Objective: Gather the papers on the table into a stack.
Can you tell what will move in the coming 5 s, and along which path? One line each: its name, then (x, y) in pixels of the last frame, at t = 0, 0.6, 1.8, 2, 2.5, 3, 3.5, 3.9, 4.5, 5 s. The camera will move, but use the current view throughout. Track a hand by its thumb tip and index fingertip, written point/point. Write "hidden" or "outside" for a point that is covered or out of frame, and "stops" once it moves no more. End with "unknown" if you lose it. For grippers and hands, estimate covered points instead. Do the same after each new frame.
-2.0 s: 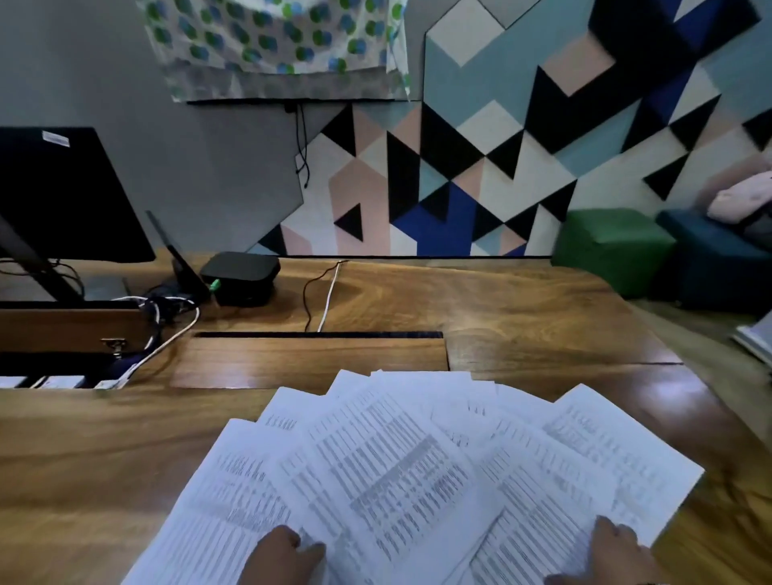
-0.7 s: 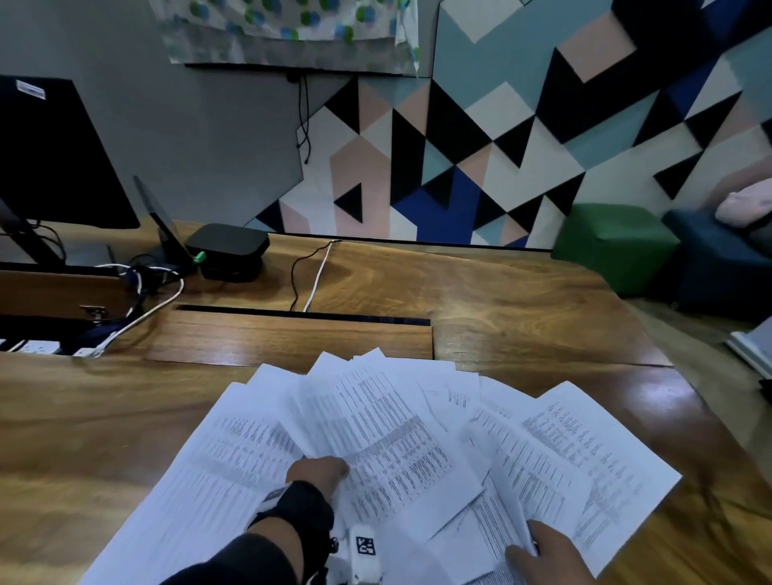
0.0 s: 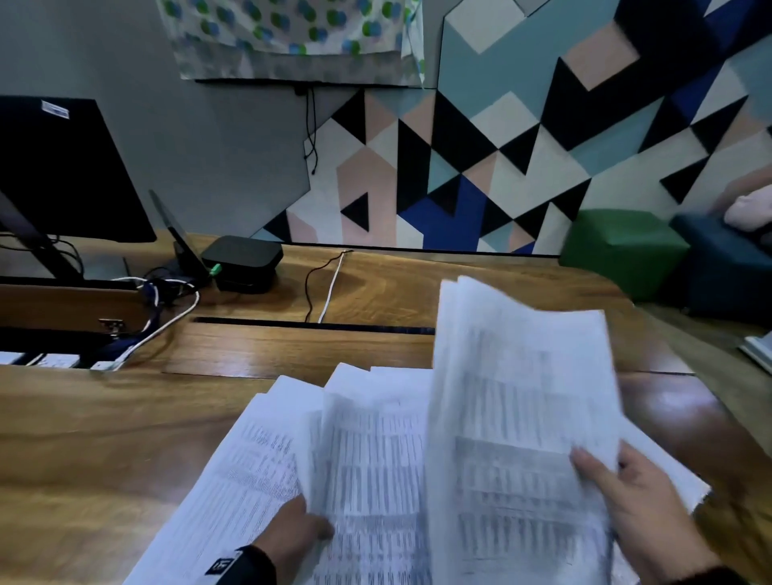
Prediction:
printed paper sheets: (440, 470) (414, 508) (432, 525) (433, 526) (438, 526) (431, 521) (425, 516) (428, 530) (436, 531) (447, 530)
left hand: (332, 536)/(336, 515) (376, 509)/(360, 495) (262, 533)/(232, 527) (274, 511)/(256, 514) (283, 525)/(276, 513) (219, 439)/(220, 425) (340, 549)/(345, 535) (380, 561)/(375, 540) (317, 482)/(247, 508) (328, 504)/(328, 498)
right hand: (561, 456)/(561, 450) (454, 505)/(468, 495) (495, 541)/(501, 545) (495, 544)/(501, 550) (492, 548)/(497, 551) (496, 556)/(502, 567) (496, 563)/(490, 569) (487, 522)/(499, 540) (498, 570)/(495, 566) (498, 573)/(495, 568)

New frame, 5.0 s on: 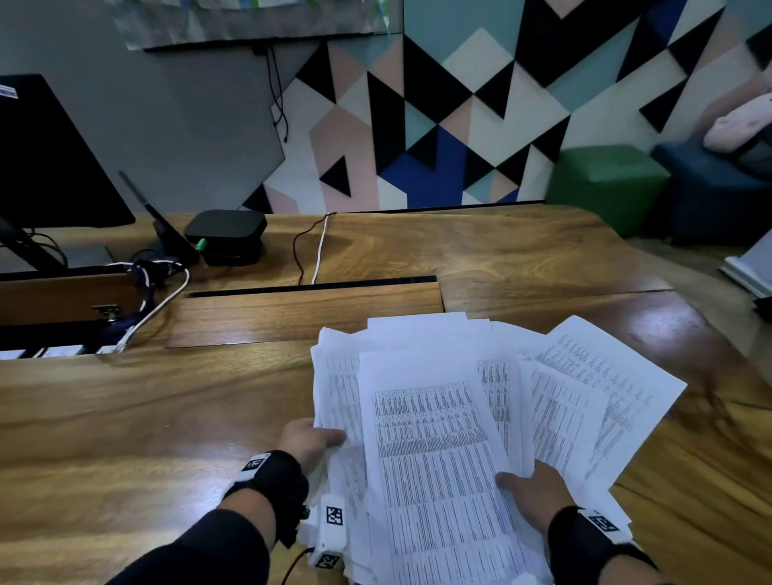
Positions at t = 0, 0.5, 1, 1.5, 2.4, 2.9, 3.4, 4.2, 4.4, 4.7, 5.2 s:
printed paper sheets: (452, 446) (432, 418) (454, 456) (446, 454) (415, 454) (419, 451) (420, 455) (439, 441) (442, 432) (437, 403) (410, 457)
left hand: (343, 439)/(342, 434) (266, 360)/(280, 344) (389, 451)/(386, 439) (390, 448)/(351, 418) (295, 399)/(358, 414) (343, 454)/(347, 441) (322, 450)/(325, 444) (308, 477)/(311, 468) (310, 476)/(312, 468) (312, 476)/(316, 468) (301, 450)/(319, 454)
right hand: (501, 476)/(498, 472) (504, 478)/(502, 479) (516, 480)/(511, 490) (493, 479)/(494, 470) (468, 463)/(463, 448) (503, 439)/(528, 474) (520, 489)/(546, 476) (586, 365)/(584, 363) (609, 327)/(606, 321) (562, 313)/(558, 294) (434, 448)/(447, 444)

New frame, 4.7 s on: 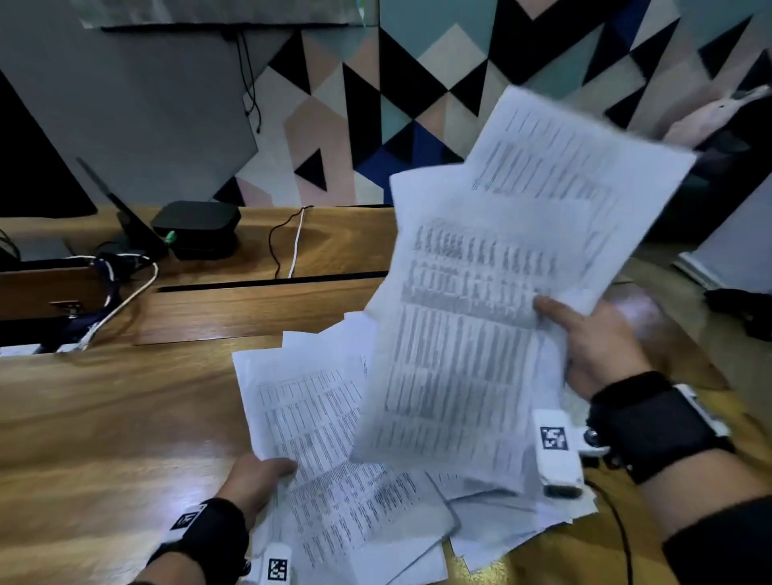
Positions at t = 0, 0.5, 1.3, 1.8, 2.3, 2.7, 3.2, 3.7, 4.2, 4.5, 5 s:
printed paper sheets: (416, 392) (390, 446) (387, 440) (391, 430) (393, 432) (394, 427) (393, 414) (386, 441) stops
left hand: (293, 469)/(296, 461) (281, 443)/(300, 446) (277, 473)/(276, 464) (278, 469)/(275, 466) (281, 475)/(278, 469) (282, 478)/(280, 470) (288, 480)/(290, 467) (309, 441)/(305, 449) (291, 473)/(292, 463) stops
right hand: (534, 302)/(530, 284) (413, 436)/(426, 432) (478, 439)/(535, 425) (552, 444)/(559, 455) (514, 436)/(532, 433) (538, 394)/(544, 395) (470, 331)/(458, 320) (372, 468)/(398, 458) (507, 438)/(574, 449) (499, 440)/(563, 450) (505, 443)/(528, 440)

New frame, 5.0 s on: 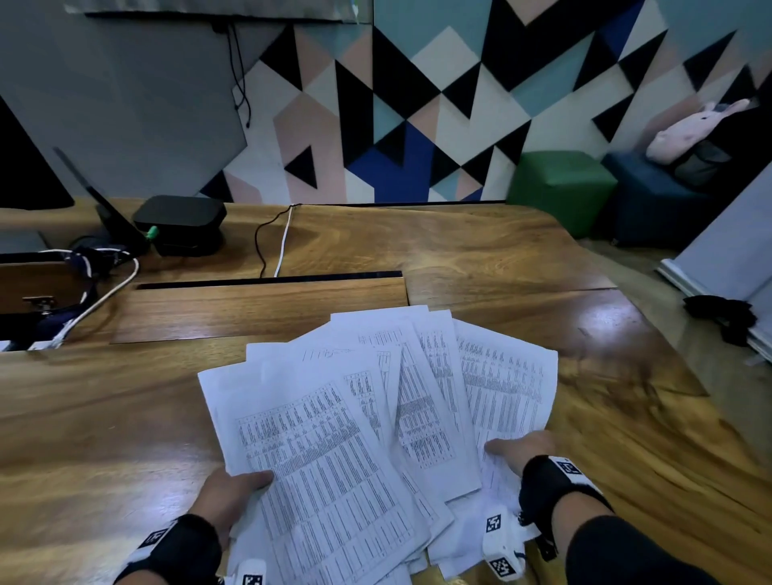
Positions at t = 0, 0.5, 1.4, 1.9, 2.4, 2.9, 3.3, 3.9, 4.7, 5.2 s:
printed paper sheets: (368, 444) (372, 442) (353, 448) (334, 448) (308, 442) (304, 441) (305, 446) (301, 441) (328, 460) (339, 456)
left hand: (272, 480)/(271, 471) (271, 480)/(272, 472) (261, 451)/(274, 452) (273, 479)/(278, 463) (214, 479)/(214, 466) (212, 480)/(214, 468) (215, 482)/(216, 470) (218, 484)/(219, 474) (238, 433)/(262, 440) (288, 480)/(286, 467)
right hand: (488, 448)/(511, 445) (536, 372)/(538, 375) (399, 450)/(419, 442) (412, 433)/(455, 425) (416, 450)/(455, 434) (420, 442)/(448, 424) (420, 442)/(439, 426) (424, 393)/(415, 391) (388, 473)/(387, 474) (391, 446)/(417, 429)

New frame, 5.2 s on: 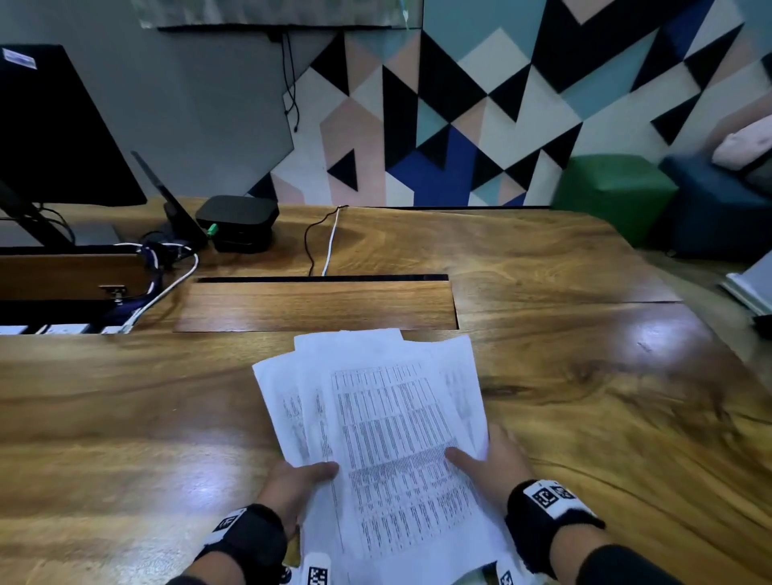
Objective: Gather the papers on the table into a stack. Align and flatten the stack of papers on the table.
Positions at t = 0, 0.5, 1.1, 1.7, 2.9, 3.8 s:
printed paper sheets: (386, 456) (397, 471) (400, 459) (403, 442) (433, 333) (432, 348)
left hand: (336, 474)/(334, 462) (349, 486)/(338, 476) (342, 476)/(340, 470) (353, 480)/(359, 462) (370, 374)/(368, 370) (368, 366)/(357, 347)
right hand: (439, 451)/(464, 436) (452, 491)/(447, 480) (464, 466)/(449, 462) (458, 453)/(453, 458) (483, 377)/(484, 374) (487, 359)/(486, 346)

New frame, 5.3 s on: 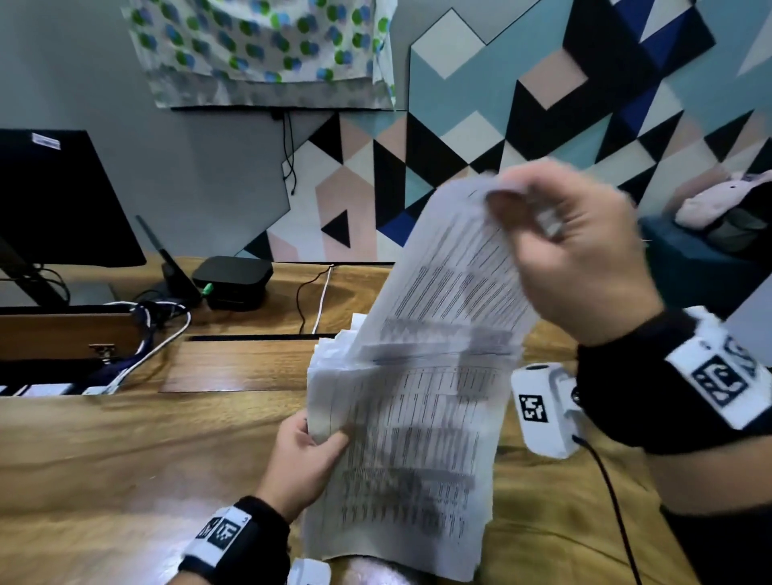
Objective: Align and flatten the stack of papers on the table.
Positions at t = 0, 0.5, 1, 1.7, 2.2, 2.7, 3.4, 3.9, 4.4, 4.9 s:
printed paper sheets: (410, 428) (348, 427) (402, 465) (409, 460) (407, 415) (409, 468) (418, 451) (426, 457) (439, 419) (426, 447)
left hand: (350, 426)/(351, 426) (298, 394)/(302, 386) (356, 433)/(366, 422) (381, 399)/(382, 394) (300, 400)/(305, 389) (311, 475)/(311, 463) (308, 462)/(308, 442) (353, 414)/(376, 401) (348, 395)/(323, 360) (354, 442)/(356, 431)
right hand: (495, 195)/(483, 203) (503, 442)/(513, 463) (409, 369)/(424, 367) (461, 405)/(470, 407) (501, 394)/(493, 376) (513, 489)/(515, 492) (517, 470)/(514, 465) (498, 423)/(541, 354) (494, 414)/(482, 411) (494, 440)/(499, 432)

